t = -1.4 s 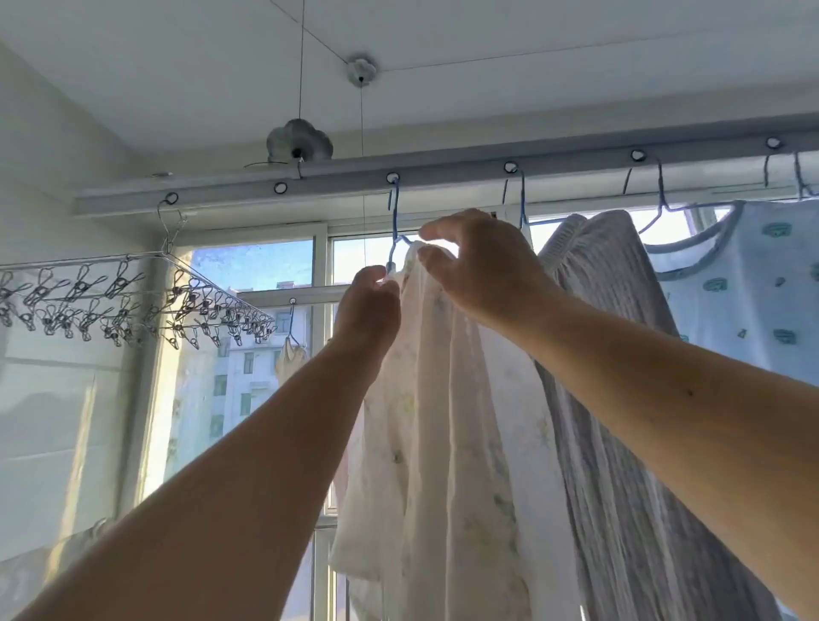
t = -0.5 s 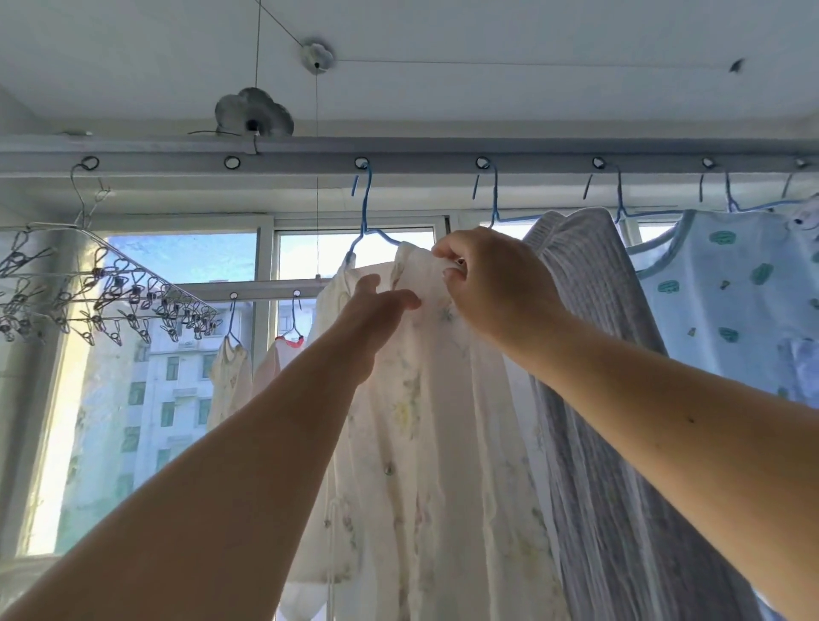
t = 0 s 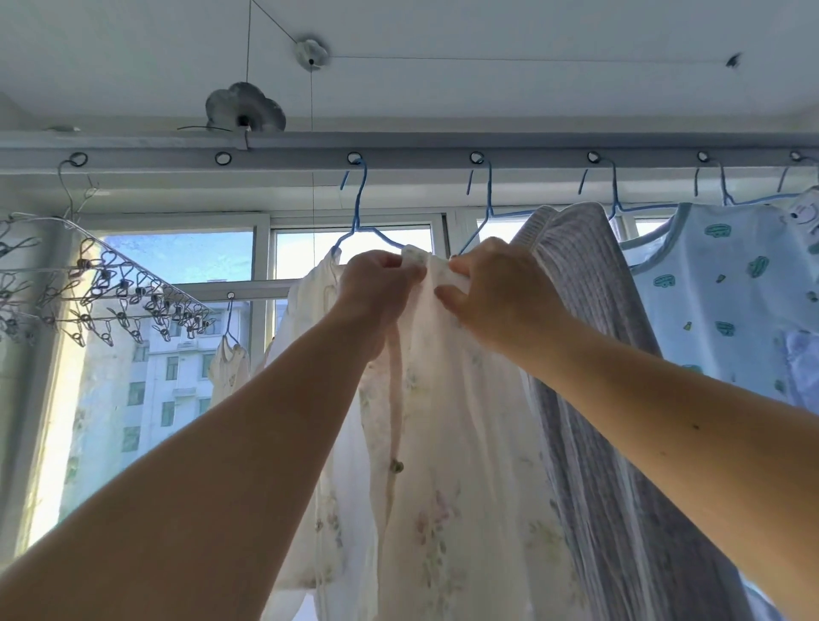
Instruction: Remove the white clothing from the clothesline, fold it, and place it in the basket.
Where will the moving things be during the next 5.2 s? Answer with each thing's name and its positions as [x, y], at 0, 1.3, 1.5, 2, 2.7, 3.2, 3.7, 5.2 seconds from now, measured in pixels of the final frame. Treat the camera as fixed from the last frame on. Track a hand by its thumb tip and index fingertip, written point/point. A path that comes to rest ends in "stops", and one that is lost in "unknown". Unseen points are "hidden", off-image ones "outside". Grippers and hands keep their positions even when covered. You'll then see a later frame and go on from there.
white floral shirt: [429, 435] [451, 441] [455, 448] [443, 530] outside outside outside outside
blue hanger with small hooks: [357, 230] [375, 242] [376, 240] [400, 216] hidden hidden hidden hidden
left hand: [422, 262]/[426, 268] [424, 284]/[461, 240] [423, 277]/[456, 236] [321, 336]/[344, 306] outside outside outside outside
right hand: [441, 281]/[452, 264] [502, 289]/[488, 297] [482, 295]/[486, 313] [445, 354]/[448, 351] [383, 609]/[386, 619] outside outside outside

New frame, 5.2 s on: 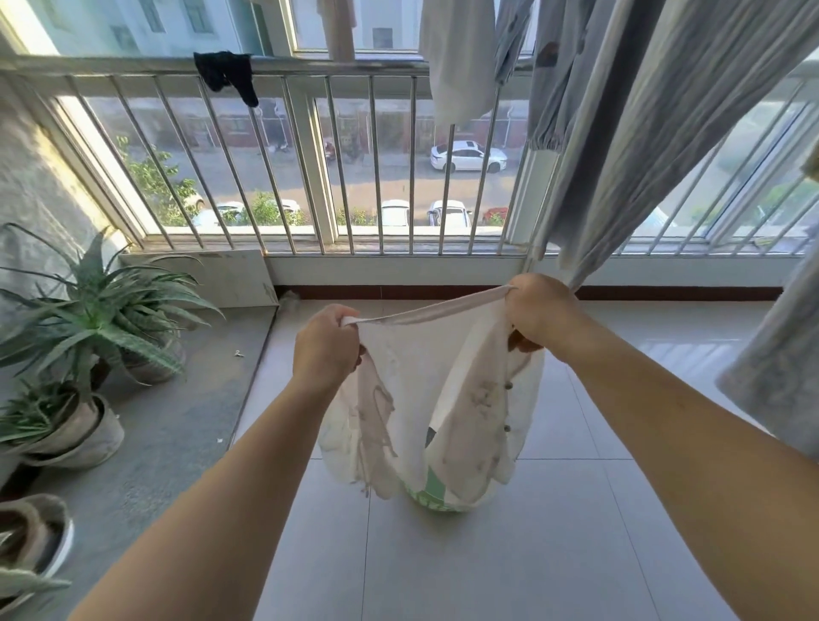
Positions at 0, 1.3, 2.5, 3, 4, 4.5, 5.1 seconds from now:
white floral shirt: [429, 391] [410, 401] [399, 403] [418, 433] [439, 333] [439, 335] [452, 350]
left hand: [341, 329]/[358, 316] [356, 302]/[322, 320] [381, 295]/[378, 237] [418, 313]/[416, 302] [428, 258]/[427, 249] [457, 268]/[456, 260] [414, 294]/[422, 296]
right hand: [518, 292]/[499, 307] [484, 255]/[505, 292] [411, 309]/[395, 306] [413, 373]/[414, 320] [475, 278]/[489, 278] [470, 295]/[475, 295] [478, 304]/[472, 310]

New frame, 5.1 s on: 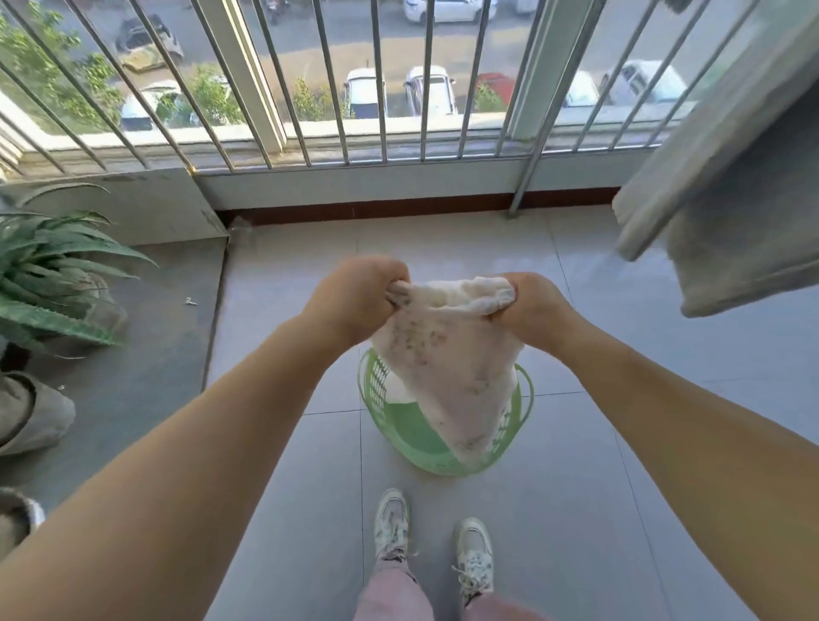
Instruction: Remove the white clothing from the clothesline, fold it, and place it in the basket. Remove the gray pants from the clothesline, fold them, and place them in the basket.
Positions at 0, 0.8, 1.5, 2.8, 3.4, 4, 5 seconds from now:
white floral shirt: [448, 359] [427, 371] [435, 396] stops
left hand: [386, 293]/[400, 293] [390, 374]/[404, 375] [413, 364]/[425, 362] [433, 378]/[444, 362] [457, 285]/[476, 272] outside unknown
right hand: [489, 297]/[478, 303] [465, 407]/[457, 409] [460, 390]/[453, 392] [452, 379]/[458, 363] [469, 299]/[473, 276] unknown

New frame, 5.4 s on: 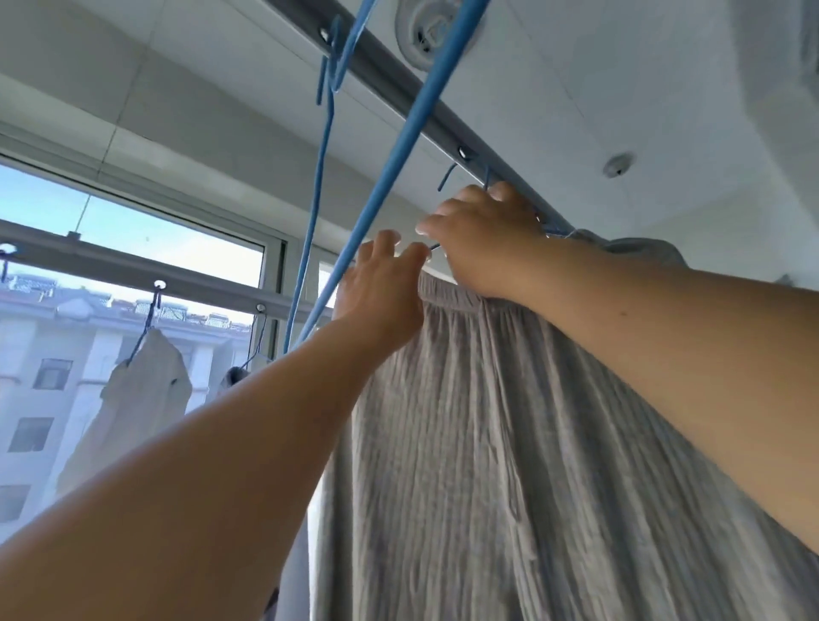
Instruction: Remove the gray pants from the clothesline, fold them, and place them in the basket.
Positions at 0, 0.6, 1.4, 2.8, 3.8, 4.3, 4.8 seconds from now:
gray pants: [499, 448] [498, 451] [538, 472] outside hidden hidden hidden
blue wire hanger: [489, 192] [497, 217] [485, 245] hidden hidden hidden hidden
left hand: [407, 287]/[425, 236] [413, 281]/[410, 257] [412, 337]/[393, 331] outside unknown
right hand: [444, 237]/[421, 218] [463, 247]/[441, 241] [455, 211]/[450, 210] outside outside outside unknown

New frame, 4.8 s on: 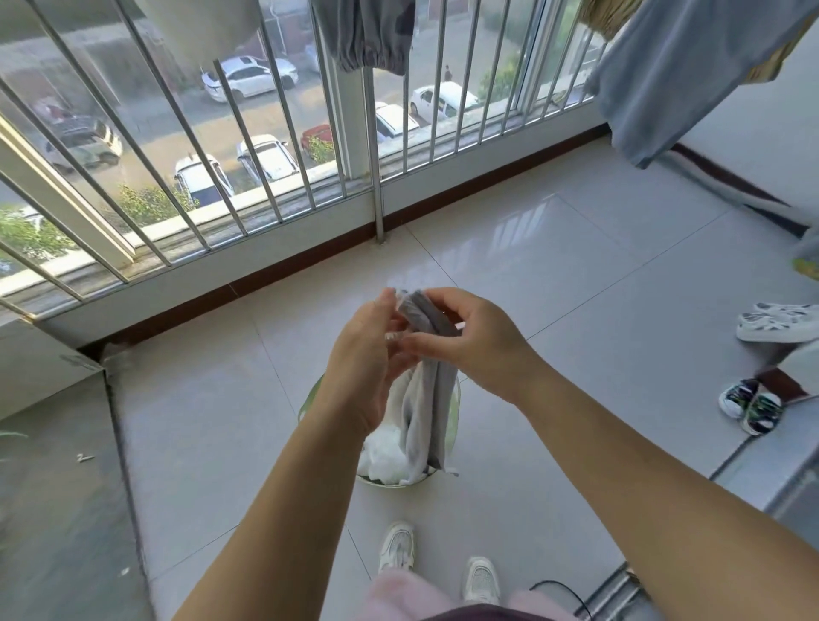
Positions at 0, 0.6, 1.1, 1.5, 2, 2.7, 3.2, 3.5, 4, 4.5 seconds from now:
gray pants: [429, 378] [407, 356] [380, 336] [366, 331] [385, 381] [392, 434] [363, 369] [373, 395] [381, 427] [391, 448]
left hand: [394, 291]/[424, 306] [387, 353]/[375, 294] [352, 293]/[352, 273] [341, 287]/[338, 272] [361, 372]/[359, 359] [370, 422]/[368, 417] [345, 348]/[339, 347] [353, 384]/[351, 379] [370, 440]/[369, 438] [372, 466]/[381, 456]
right hand: [396, 333]/[402, 305] [404, 298]/[390, 272] [404, 260]/[389, 238] [383, 268]/[374, 255] [415, 357]/[402, 349] [410, 401]/[400, 398] [378, 332]/[367, 327] [387, 370]/[377, 366] [399, 428]/[392, 425] [408, 443]/[397, 441]

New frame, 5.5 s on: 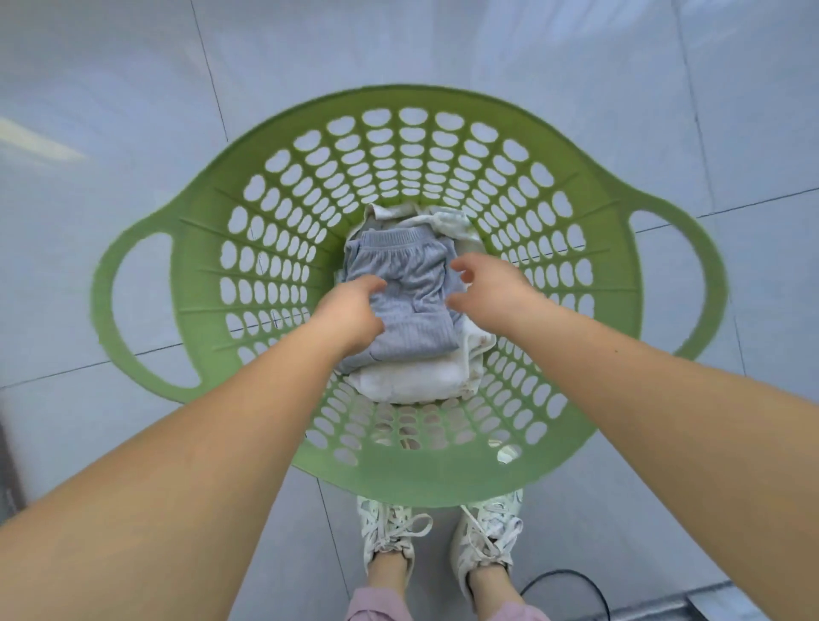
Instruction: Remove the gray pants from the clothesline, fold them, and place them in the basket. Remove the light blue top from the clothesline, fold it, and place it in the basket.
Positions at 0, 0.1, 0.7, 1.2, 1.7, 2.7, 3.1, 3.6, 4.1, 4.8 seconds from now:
right hand: [448, 290]/[450, 259] [452, 276]/[456, 239] unknown

